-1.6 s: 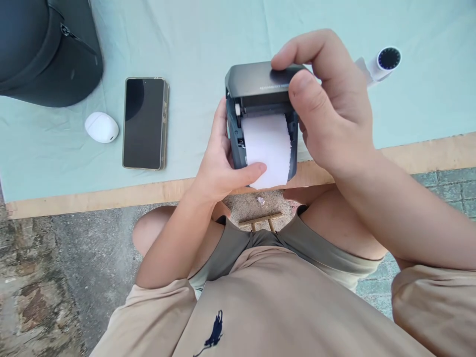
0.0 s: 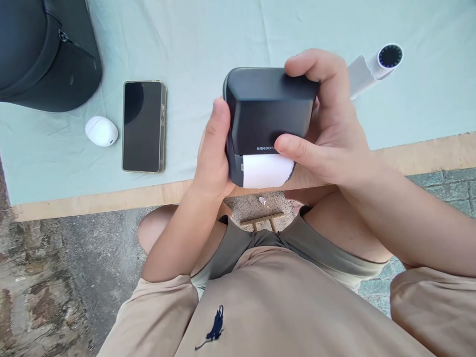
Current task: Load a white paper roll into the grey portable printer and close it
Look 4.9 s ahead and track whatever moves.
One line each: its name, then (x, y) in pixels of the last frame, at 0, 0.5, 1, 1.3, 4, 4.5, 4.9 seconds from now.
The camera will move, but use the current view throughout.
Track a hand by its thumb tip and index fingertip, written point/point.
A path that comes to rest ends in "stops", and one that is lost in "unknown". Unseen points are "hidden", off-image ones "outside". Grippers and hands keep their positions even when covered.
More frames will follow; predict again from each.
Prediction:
white paper roll with narrow core: hidden (270, 164) (268, 163) (270, 126) (321, 107) stops
white paper roll with wide black core: (379, 65) (379, 65) (379, 65) (379, 65) (379, 65) (407, 43) (351, 76)
right hand: (279, 149)/(283, 75) (284, 121)/(280, 53) (280, 147)/(280, 56) (301, 67)/(318, 39) (372, 87)/(411, 10) (392, 63)/(386, 23) unknown

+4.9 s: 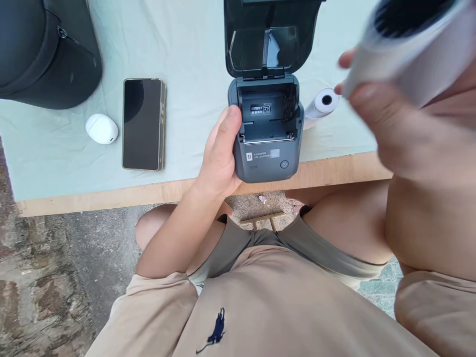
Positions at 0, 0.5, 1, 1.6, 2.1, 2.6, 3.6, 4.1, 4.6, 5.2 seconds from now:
white paper roll with wide black core: (349, 74) (274, 119) (261, 128) (270, 136) (275, 155) (276, 170) (267, 157) (266, 157) (266, 120) (271, 113)
left hand: (224, 100)/(277, 102) (242, 105)/(259, 100) (260, 132)/(246, 102) (268, 147)/(248, 95) (262, 142)/(243, 96) (264, 137)/(258, 104) (219, 93)/(267, 101) (217, 89)/(268, 99) (234, 102)/(269, 94) (237, 110)/(261, 104)

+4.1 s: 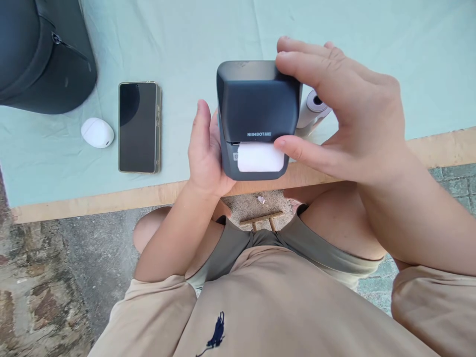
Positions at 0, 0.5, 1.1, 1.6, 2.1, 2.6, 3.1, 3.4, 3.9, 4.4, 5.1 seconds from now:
white paper roll with narrow core: (312, 109) (312, 109) (312, 109) (312, 109) (312, 109) (312, 109) (338, 75) (274, 76) (262, 96) (273, 93) (251, 117)
white paper roll with wide black core: (260, 157) (259, 120) (264, 113) (407, 50) (369, 71) (384, 60) stops
left hand: (211, 91)/(261, 100) (227, 104)/(262, 96) (231, 111)/(255, 105) (218, 100)/(262, 95) (218, 97)/(265, 93) (215, 98)/(268, 97) (217, 98)/(262, 97) (226, 104)/(261, 98) (235, 108)/(250, 105) (237, 108)/(251, 103) (229, 109)/(253, 107)
right hand: (280, 145)/(272, 69) (335, 11)/(304, 41) (280, 120)/(268, 96) (413, 31)/(404, 35) (336, 105)/(359, 52) (296, 126)/(306, 79) (318, 97)/(339, 44) (293, 103)/(269, 28) (289, 111)/(268, 94) (294, 105)/(273, 95) (268, 130)/(264, 134)

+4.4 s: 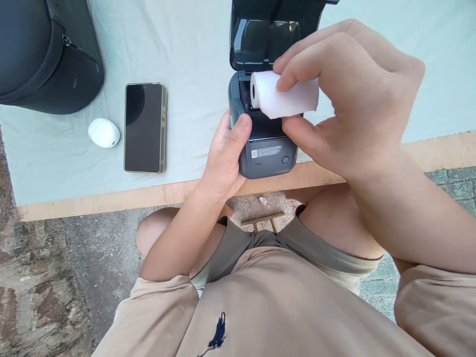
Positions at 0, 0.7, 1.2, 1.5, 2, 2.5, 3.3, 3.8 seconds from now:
grey portable printer: (263, 121) (259, 118) (254, 116) (255, 116) (265, 120) (272, 122) (272, 126) (274, 126)
white paper roll with narrow core: (283, 94) (261, 118) (258, 122) (259, 126) (269, 133) (275, 132) (275, 164) (278, 166)
left hand: (244, 109)/(258, 104) (237, 109)/(260, 108) (258, 135)/(247, 107) (257, 131)/(245, 106) (271, 145)/(252, 107) (276, 151)/(259, 112) (277, 166)/(261, 120) (280, 169)/(259, 112)
right hand: (302, 106)/(281, 96) (275, 131)/(271, 135) (271, 132)/(285, 79) (272, 137)/(284, 76) (280, 125)/(318, 57) unknown

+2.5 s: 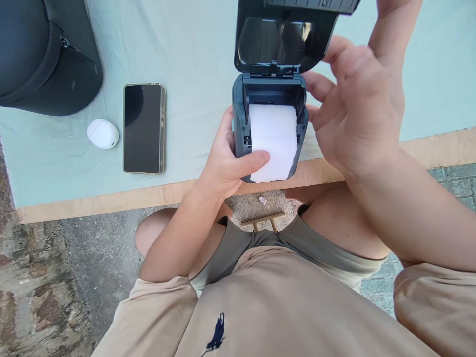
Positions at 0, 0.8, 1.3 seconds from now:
white paper roll with narrow core: (273, 131) (273, 163) (276, 164)
left hand: (274, 150)/(257, 112) (276, 165)/(259, 119) (278, 167)/(257, 111)

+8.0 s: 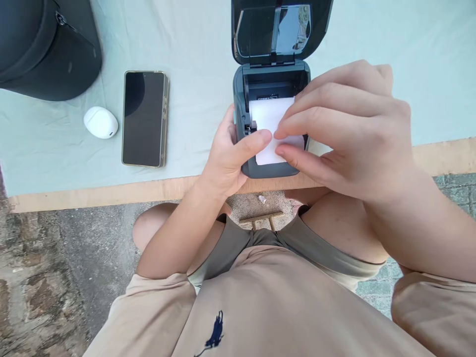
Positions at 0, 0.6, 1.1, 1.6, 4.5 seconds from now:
grey portable printer: (271, 115) (279, 114) (283, 127) (281, 124) (283, 120)
white paper roll with wide black core: (274, 125) (282, 141) (278, 171) (281, 163) (395, 57)
left hand: (274, 128)/(264, 107) (281, 145)/(265, 101) (278, 133)/(275, 101) (242, 96)/(286, 96) (255, 101)/(294, 100)
right hand: (289, 146)/(290, 136) (326, 120)/(311, 90) (306, 141)/(295, 102) (321, 121)/(304, 85) (331, 137)/(344, 84)

